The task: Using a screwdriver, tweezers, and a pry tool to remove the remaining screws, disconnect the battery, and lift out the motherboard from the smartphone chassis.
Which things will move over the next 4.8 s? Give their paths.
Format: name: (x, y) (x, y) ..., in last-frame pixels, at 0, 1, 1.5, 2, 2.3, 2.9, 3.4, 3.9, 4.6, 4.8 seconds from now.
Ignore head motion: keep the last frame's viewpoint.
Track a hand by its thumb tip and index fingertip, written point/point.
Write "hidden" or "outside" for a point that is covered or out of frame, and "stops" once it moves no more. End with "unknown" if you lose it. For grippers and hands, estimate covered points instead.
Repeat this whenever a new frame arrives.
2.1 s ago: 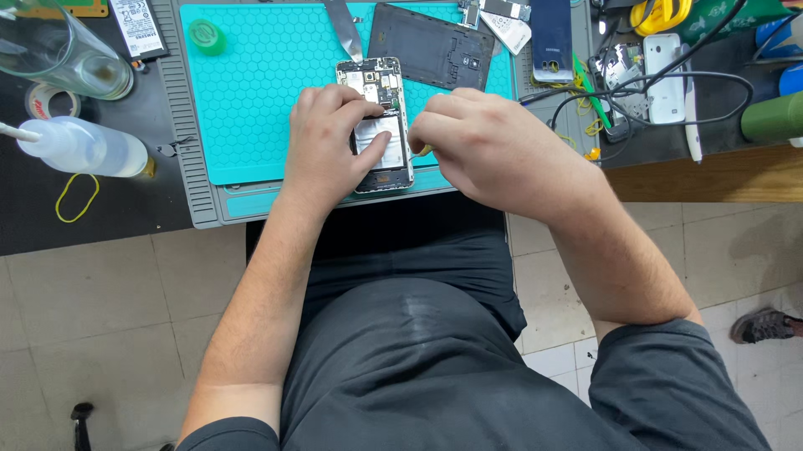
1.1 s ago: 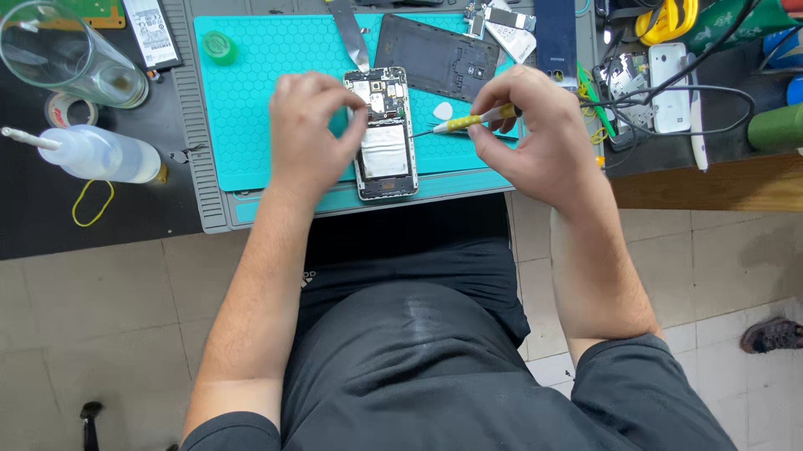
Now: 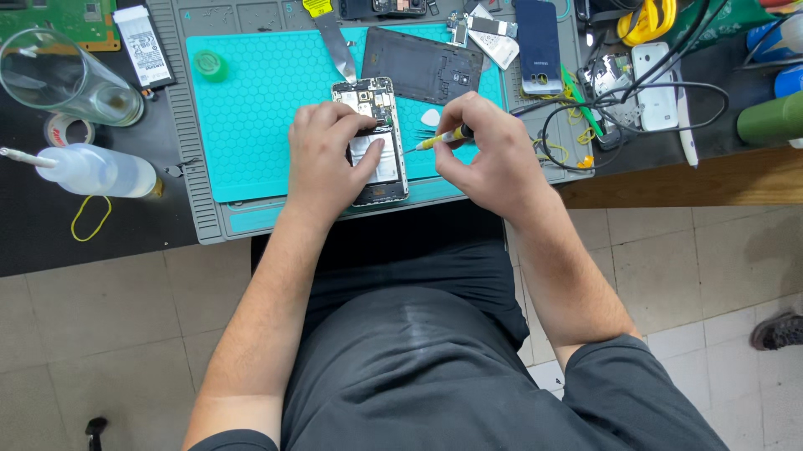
yellow precision screwdriver: (439, 139) (432, 134) (428, 130) hidden hidden hidden hidden hidden (406, 141) (409, 141)
right hand: (439, 139)/(443, 131) (425, 139)/(429, 132) (410, 136)/(434, 128) (414, 150)/(400, 135) (404, 133)/(421, 128) (405, 136)/(415, 125) (415, 142)/(395, 123) (400, 141)/(415, 119) (426, 125)/(412, 127) (423, 135)/(421, 123)

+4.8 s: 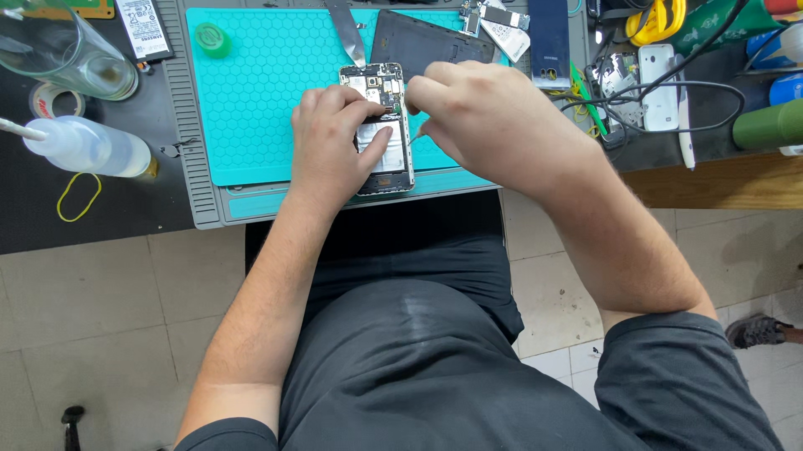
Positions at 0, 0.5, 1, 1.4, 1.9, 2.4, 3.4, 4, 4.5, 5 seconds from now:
yellow precision screwdriver: (420, 129) (433, 115) (462, 96) (481, 124) (458, 113) (443, 103) (442, 104) (424, 113) (417, 114) (416, 112)
left hand: (389, 130)/(382, 112) (389, 130)/(383, 113) (369, 101)/(364, 105) (296, 18)/outside (388, 117)/(385, 104) (389, 122)/(386, 105) (391, 123)/(385, 104) (391, 123)/(389, 110) stops
right hand: (434, 124)/(434, 111) (454, 113)/(435, 108) (475, 97)/(475, 90) (484, 126)/(508, 102) (455, 108)/(462, 91) (448, 94)/(454, 86) (435, 101)/(433, 91) (426, 100)/(431, 81) (423, 104)/(403, 83) (422, 96)/(416, 74)

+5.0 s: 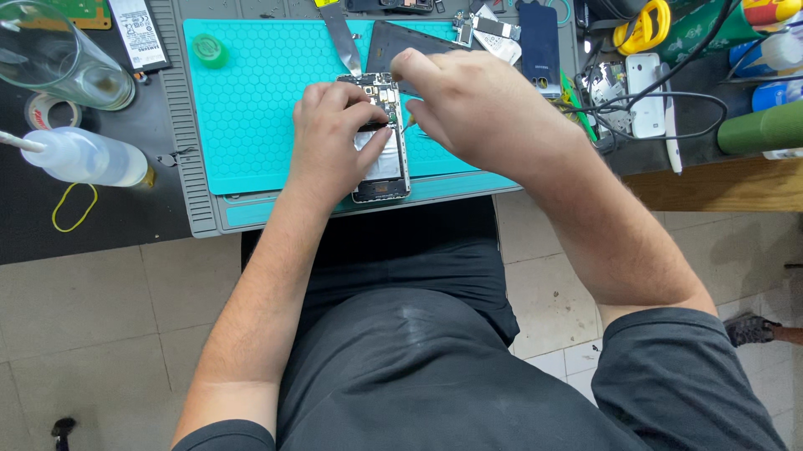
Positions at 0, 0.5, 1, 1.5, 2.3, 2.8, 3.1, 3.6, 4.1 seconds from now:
yellow precision screwdriver: (413, 120) (413, 121) (413, 121) (414, 118) (437, 111) (436, 110) (436, 108) (461, 102) (481, 102)
left hand: (389, 129)/(384, 121) (388, 129)/(385, 121) (388, 129)/(383, 122) (388, 129)/(384, 121) (389, 130)/(386, 116) (388, 130)/(386, 117) (392, 133)/(392, 118) (348, 85)/(346, 91) (296, 25)/(315, 20)
right hand: (418, 104)/(413, 83) (417, 108)/(398, 96) (408, 103)/(428, 95) (413, 97)/(416, 87) (448, 112)/(435, 101) (448, 110)/(433, 100) (443, 108)/(436, 100) (465, 102)/(472, 93) (473, 102)/(508, 71)

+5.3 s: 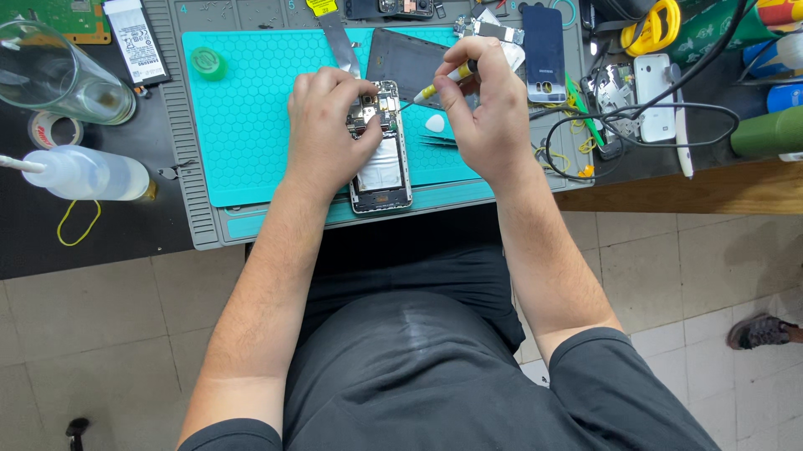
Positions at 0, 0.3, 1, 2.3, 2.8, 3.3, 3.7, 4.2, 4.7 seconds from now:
yellow precision screwdriver: (439, 85) (437, 85) (410, 96) hidden hidden hidden (412, 92) (425, 85) (454, 68)
left hand: (375, 118)/(376, 94) (375, 118)/(376, 94) (378, 119)/(377, 94) (375, 118)/(350, 57) (376, 117)/(349, 53) (351, 112)/(342, 55) (351, 113)/(351, 65) (353, 111)/(359, 83) (354, 82)/(352, 81)
right hand: (443, 75)/(447, 62) (442, 76)/(446, 64) (401, 93)/(412, 76) (399, 86)/(399, 71) (391, 93)/(413, 75) (399, 86)/(410, 68) (425, 98)/(394, 79) (430, 90)/(409, 69) (456, 71)/(464, 46)

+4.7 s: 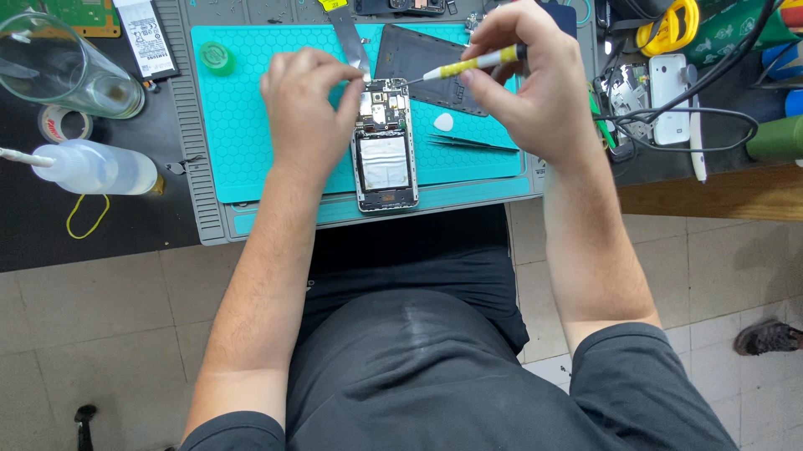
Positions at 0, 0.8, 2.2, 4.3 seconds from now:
yellow precision screwdriver: (464, 66) (420, 67) hidden hidden
left hand: (362, 79)/(360, 78) (338, 59)/(340, 37) (328, 63)/(344, 29) (374, 71)/(378, 57)
right hand: (466, 70)/(475, 45) (415, 69)/(419, 46) (378, 58)/(369, 42) (375, 56)/(351, 36)

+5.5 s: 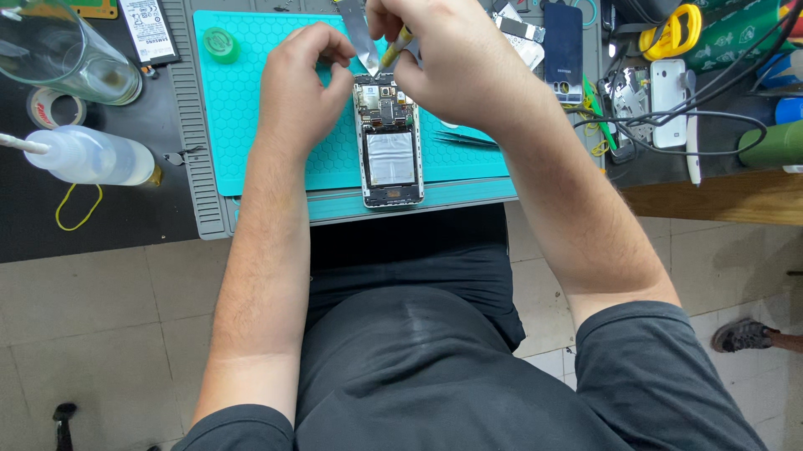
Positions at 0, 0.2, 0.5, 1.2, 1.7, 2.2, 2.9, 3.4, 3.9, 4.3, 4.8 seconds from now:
yellow precision screwdriver: (397, 46) (410, 38) (444, 24) (406, 71) (393, 58) hidden hidden hidden hidden hidden (374, 42)
left hand: (335, 73)/(351, 56) (359, 78)/(368, 71) (335, 46)/(338, 51) (309, 35)/(312, 1) (337, 29)/(340, 18) (367, 62)/(385, 64) (362, 78)/(357, 65) (371, 74)/(359, 66) (369, 78)/(376, 57) (324, 82)/(337, 52) (340, 88)/(358, 72)
right hand: (419, 61)/(387, 39) (426, 44)/(409, 22) (457, 31)/(459, 14) (405, 68)/(406, 55) (384, 55)/(389, 50) (365, 61)/(360, 46) (370, 54)/(363, 45) (344, 25)/(367, 38) (372, 44)/(343, 21) (372, 40)/(353, 39) (395, 53)/(361, 39)

